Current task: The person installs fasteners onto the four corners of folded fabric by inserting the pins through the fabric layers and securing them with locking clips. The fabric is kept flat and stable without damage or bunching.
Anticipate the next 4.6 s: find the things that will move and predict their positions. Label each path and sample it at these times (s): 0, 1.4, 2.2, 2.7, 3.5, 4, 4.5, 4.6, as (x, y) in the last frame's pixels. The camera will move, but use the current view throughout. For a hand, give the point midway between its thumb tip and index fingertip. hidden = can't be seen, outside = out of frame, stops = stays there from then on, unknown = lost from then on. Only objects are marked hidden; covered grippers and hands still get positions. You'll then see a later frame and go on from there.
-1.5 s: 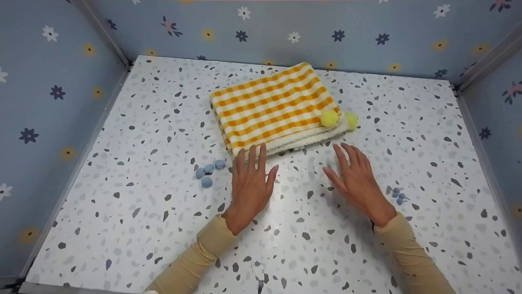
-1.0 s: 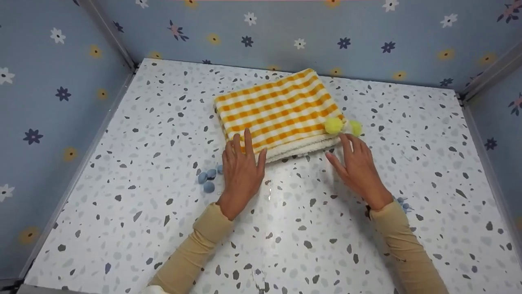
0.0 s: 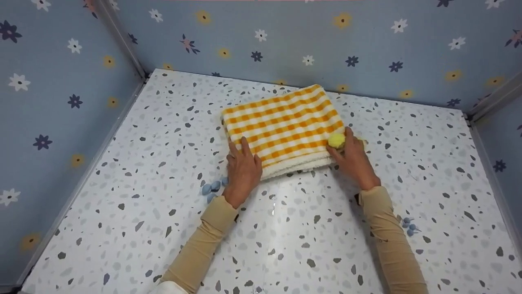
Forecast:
yellow checkered fabric with pom-poms: (285, 131) (294, 146) (307, 175) (311, 197) (311, 204) stops
left hand: (244, 141) (250, 150) (258, 173) (257, 190) (251, 194) (262, 194) (305, 202) (314, 206)
right hand: (331, 132) (338, 154) (350, 192) (354, 219) (356, 230) (358, 231) (378, 220) (386, 217)

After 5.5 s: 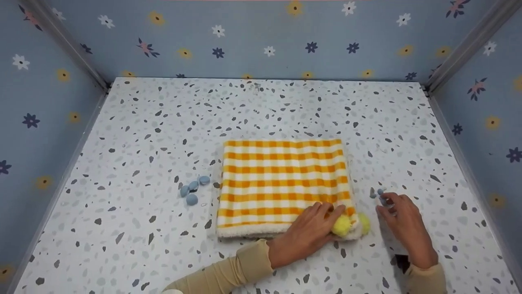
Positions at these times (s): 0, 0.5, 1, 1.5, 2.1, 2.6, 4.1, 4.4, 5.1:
left hand: (338, 219) (338, 216) (332, 212) (329, 210) (315, 191) (305, 183) (306, 190) (307, 192) (308, 199)
right hand: (373, 199) (373, 202) (373, 200) (372, 199) (360, 193) (341, 193) (320, 189) (319, 195) (318, 201)

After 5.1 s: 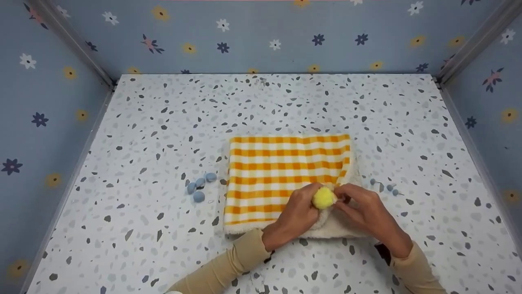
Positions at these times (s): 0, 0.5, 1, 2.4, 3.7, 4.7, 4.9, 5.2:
round blue locking clip: (211, 177) (211, 177) (211, 177) (211, 177) hidden (229, 170) (235, 170) (247, 171)
left hand: (316, 196) (318, 196) (316, 193) (247, 167) (212, 178) (227, 165) (235, 164) (247, 164)

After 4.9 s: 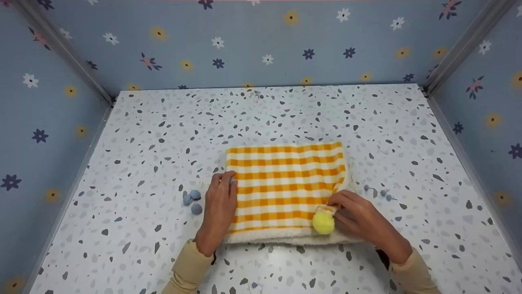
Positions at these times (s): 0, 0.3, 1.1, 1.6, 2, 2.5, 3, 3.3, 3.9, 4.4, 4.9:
round blue locking clip: (232, 180) (243, 180) (285, 187) (304, 193) (313, 197) (319, 202) hidden hidden hidden (309, 183) hidden
left hand: (232, 173) (243, 174) (283, 182) (302, 186) (311, 190) (316, 194) (319, 199) (321, 203) (307, 198) (303, 192) (289, 179)
right hand: (324, 205) (324, 205) (323, 205) (322, 202) (322, 202) (320, 205) (324, 202) (326, 200) (324, 200) (320, 187) (304, 172)

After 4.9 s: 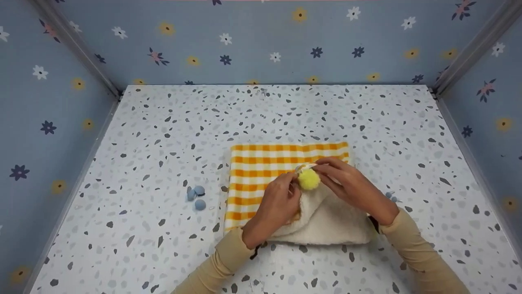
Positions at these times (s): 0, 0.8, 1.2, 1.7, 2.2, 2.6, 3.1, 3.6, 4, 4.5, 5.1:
left hand: (294, 178) (274, 168) (269, 179) (274, 178) (287, 179) (309, 188) (335, 212) (346, 231) (342, 227) stops
right hand: (310, 171) (281, 154) (276, 153) (280, 158) (294, 165) (315, 174) (344, 183) (361, 186) (365, 188) (363, 194) (363, 193)

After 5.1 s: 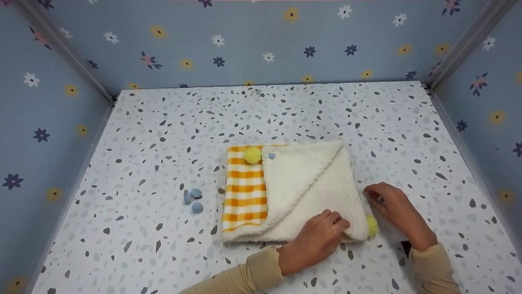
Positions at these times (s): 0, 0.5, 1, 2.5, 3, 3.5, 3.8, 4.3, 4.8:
left hand: (339, 222) (334, 211) (327, 193) (307, 175) (313, 180) (316, 183) (314, 185) (292, 179) (265, 173)
right hand: (360, 191) (360, 194) (357, 190) (322, 193) (320, 193) (319, 184) (320, 186) (318, 191) (319, 191)

